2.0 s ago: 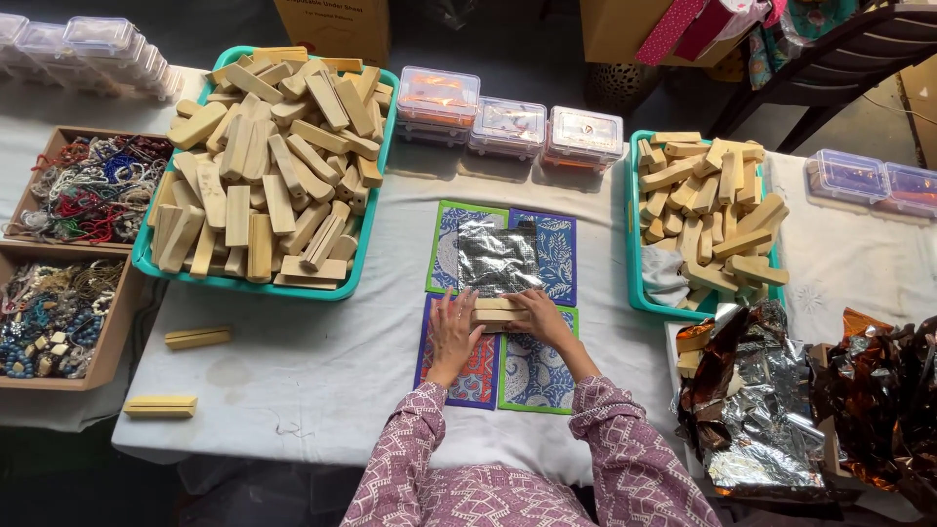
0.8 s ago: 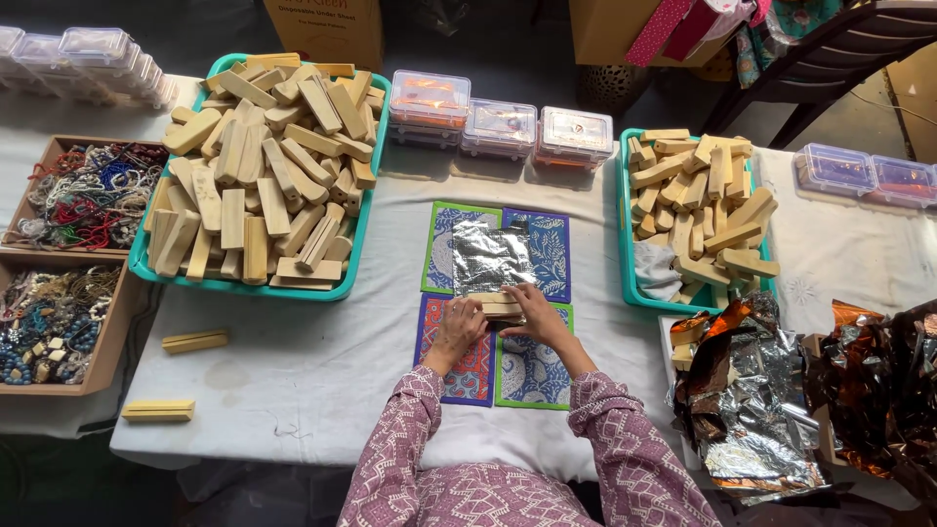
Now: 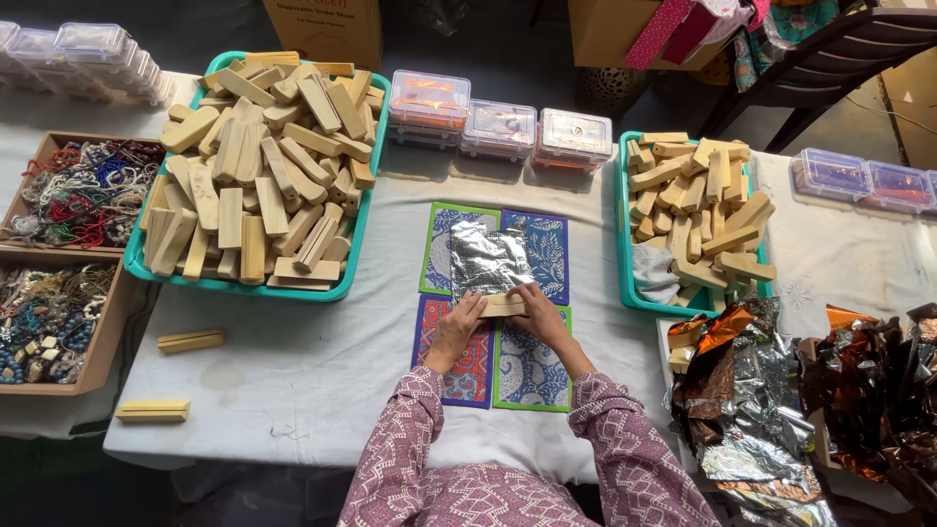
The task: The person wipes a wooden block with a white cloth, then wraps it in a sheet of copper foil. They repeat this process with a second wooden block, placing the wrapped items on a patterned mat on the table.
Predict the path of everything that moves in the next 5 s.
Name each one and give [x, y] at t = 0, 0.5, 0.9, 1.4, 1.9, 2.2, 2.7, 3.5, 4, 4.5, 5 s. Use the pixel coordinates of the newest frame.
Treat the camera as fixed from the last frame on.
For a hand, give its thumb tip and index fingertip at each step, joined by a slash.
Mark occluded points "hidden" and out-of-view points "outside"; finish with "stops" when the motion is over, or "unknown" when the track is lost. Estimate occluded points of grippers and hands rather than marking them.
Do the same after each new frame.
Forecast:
copper and silver foil sheet: [489, 263] [494, 274] [492, 276] [495, 277] [494, 287] [494, 290] [492, 290] [499, 301] [502, 309] [502, 312] [502, 303]
left hand: [481, 320]/[485, 297] [484, 310]/[485, 298] [485, 305]/[481, 303] [493, 319]/[498, 299] [485, 325]/[494, 299] [487, 327]/[490, 300] [481, 282]/[454, 259] [489, 304]/[484, 286] [484, 302]/[485, 296] [478, 316]/[488, 308] [481, 306]/[489, 295]
right hand: [508, 321]/[509, 294] [511, 308]/[508, 300] [514, 301]/[511, 300] [514, 299]/[513, 300] [508, 326]/[502, 292] [509, 326]/[502, 297] [506, 326]/[501, 296] [498, 322]/[510, 281] [522, 306]/[523, 296] stops

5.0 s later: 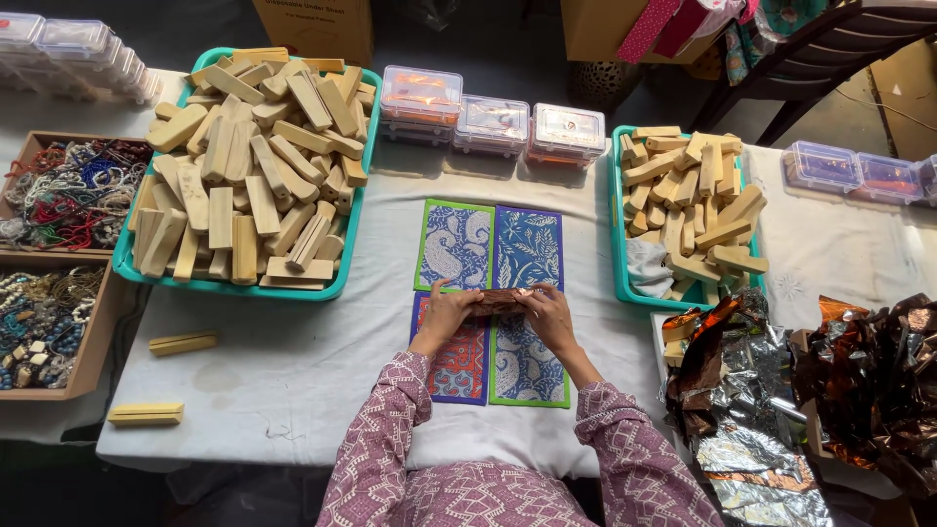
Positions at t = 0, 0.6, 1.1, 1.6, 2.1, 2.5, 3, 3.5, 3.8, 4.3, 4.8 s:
copper and silver foil sheet: [496, 302] [490, 292] [495, 293] [495, 298] [487, 298] [490, 296] [494, 291] [496, 290] [479, 274] [413, 221] [411, 221]
left hand: [476, 306]/[483, 294] [479, 286]/[479, 284] [481, 303]/[481, 291] [481, 297]/[475, 293] [477, 298]/[472, 293] [479, 298]/[472, 293] [482, 295]/[474, 294] [482, 295]/[475, 294] [468, 279]/[462, 283] [404, 228]/[399, 235] [402, 229]/[387, 227]
right hand: [522, 308]/[516, 293] [508, 304]/[508, 283] [508, 300]/[509, 280] [549, 269]/[566, 250] [526, 285]/[541, 269] [521, 290]/[531, 288] [467, 332]/[475, 333] [474, 344]/[480, 314] [499, 335]/[512, 309] stops

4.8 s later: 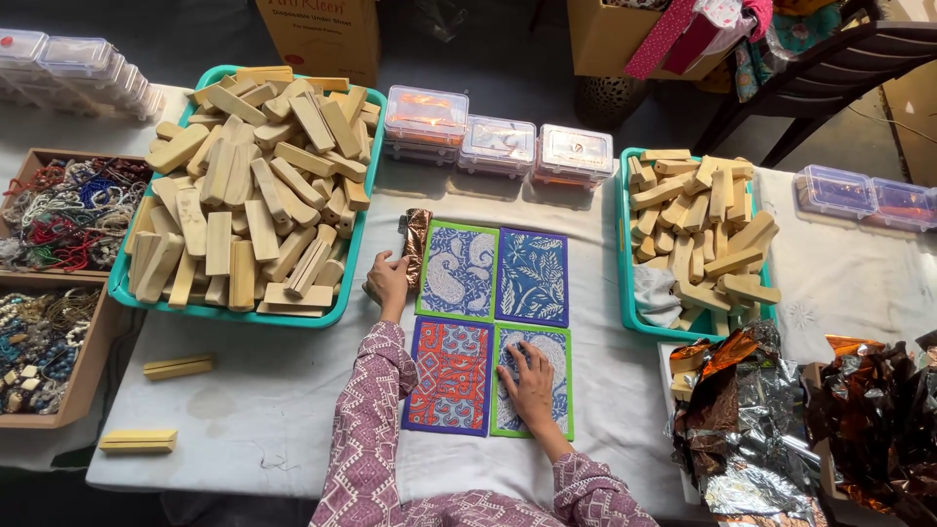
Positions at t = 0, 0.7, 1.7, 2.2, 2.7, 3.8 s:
pale wooden block: [704, 299] [704, 299] [512, 300] [496, 286] stops
pale wooden block: [753, 290] [753, 290] [753, 290] [753, 294] [665, 257] [508, 323]
left hand: [406, 255]/[391, 252] [512, 360]/[502, 310] [529, 317]/[497, 306] [502, 310]/[494, 315] [490, 315]/[491, 313] [456, 328]/[440, 318]
right hand: [500, 368]/[511, 345] [619, 299]/[627, 287] [648, 273]/[679, 243] [716, 295]/[716, 283] [679, 243]/[693, 245] [644, 278]/[658, 268]

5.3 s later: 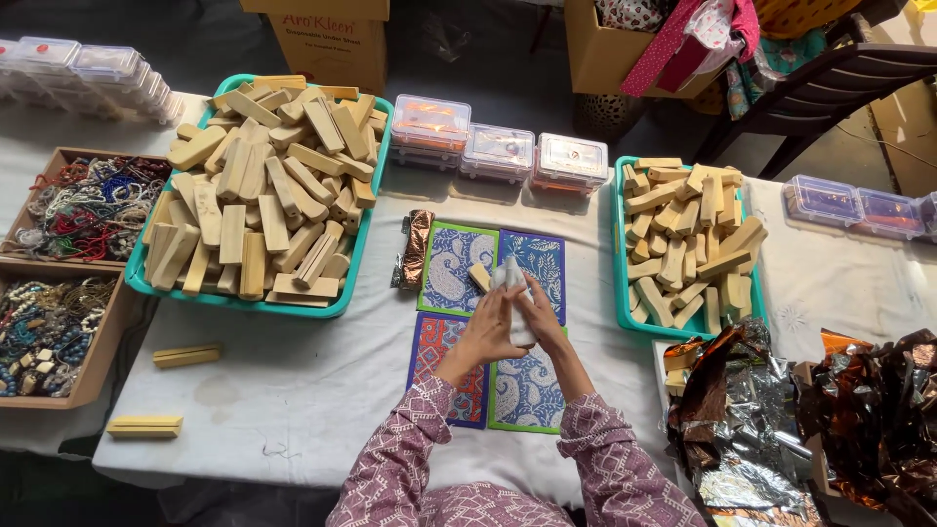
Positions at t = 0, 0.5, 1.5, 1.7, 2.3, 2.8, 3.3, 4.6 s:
pale wooden block: [492, 309] [492, 309] [492, 309] [492, 309] [522, 336] [488, 301] [506, 304] [475, 301]
white cloth: [514, 297] [511, 305] [533, 298] [533, 298] [527, 292] [512, 299] [528, 287] [496, 309]
left hand: [527, 348]/[520, 284] [527, 351]/[499, 273] outside outside/[518, 525] [514, 340]/[514, 318] [485, 286]/[461, 254] [507, 311]/[502, 294] [496, 323]/[460, 273]
right hand: [515, 291]/[519, 273] [510, 300]/[502, 299] [536, 289]/[531, 285] [535, 290]/[532, 286] [531, 283]/[520, 284] [516, 290]/[505, 293] [533, 279]/[526, 275] [501, 307]/[489, 310]

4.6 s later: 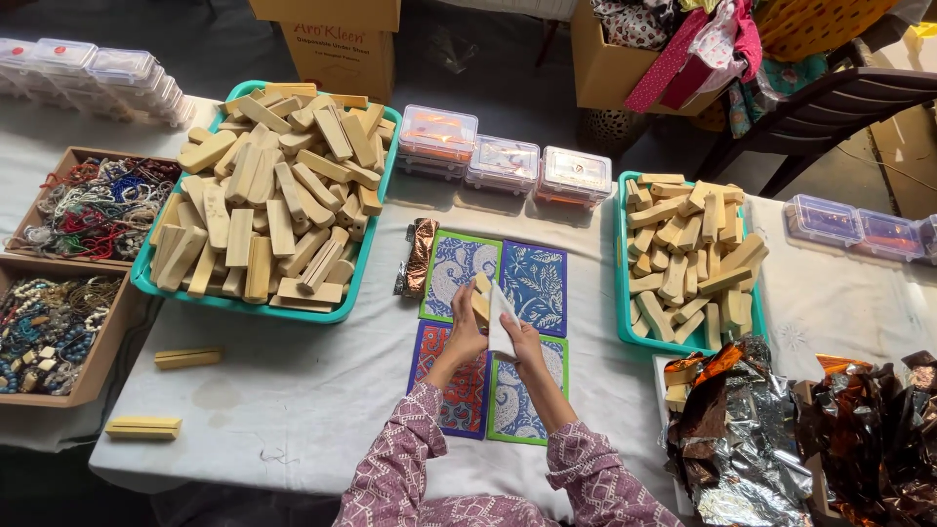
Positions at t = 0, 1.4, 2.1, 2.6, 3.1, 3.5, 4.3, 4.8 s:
pale wooden block: [486, 287] hidden [501, 280] [511, 311] [492, 291] [519, 326] [509, 328] [510, 325]
pale wooden block: [480, 306] [486, 311] [472, 326] stops
white cloth: [501, 315] [508, 313] [493, 292] [530, 299] [494, 307] [532, 302] [528, 302] [514, 305]
left hand: [500, 330]/[466, 278] [482, 302]/[474, 298] [501, 327]/[468, 300] [496, 308]/[497, 289] [501, 333]/[477, 286] [504, 339]/[504, 316] [499, 328]/[496, 316] [510, 342]/[500, 314]
right hand: [505, 313]/[494, 316] [522, 305]/[502, 315] [509, 304]/[513, 288] [536, 296]/[524, 301] [511, 310]/[499, 305] [546, 299]/[537, 297] [540, 301]/[530, 303] [533, 305]/[535, 298]

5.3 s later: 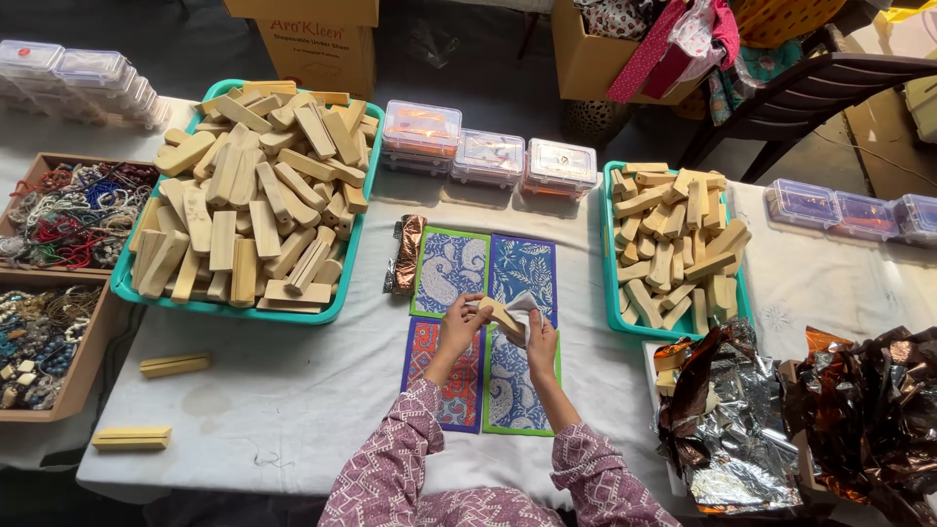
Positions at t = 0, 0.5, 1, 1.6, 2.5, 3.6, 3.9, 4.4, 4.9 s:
pale wooden block: [501, 316] [469, 302] [494, 318] [504, 327] [504, 310] [504, 311] [502, 308] [494, 307] [493, 307]
pale wooden block: [468, 316] [468, 316] [469, 317] [470, 317] [486, 305] [492, 308] [489, 306] [494, 314] [491, 314]
white cloth: [520, 312] [634, 295] [642, 306] stops
left hand: [491, 308]/[482, 293] [448, 296]/[441, 286] [482, 310]/[474, 296] [469, 334]/[464, 307] [476, 303]/[478, 301] [500, 330]/[470, 298] [496, 330]/[466, 298] [477, 314]/[482, 284] [469, 310]/[471, 300]
right hand: [535, 311]/[519, 313] [605, 301]/[631, 292] [500, 328]/[521, 288] [507, 341]/[511, 313] [511, 307]/[503, 300] [502, 310]/[506, 299] [501, 311]/[506, 291] [509, 319]/[505, 296] [506, 323]/[506, 298]

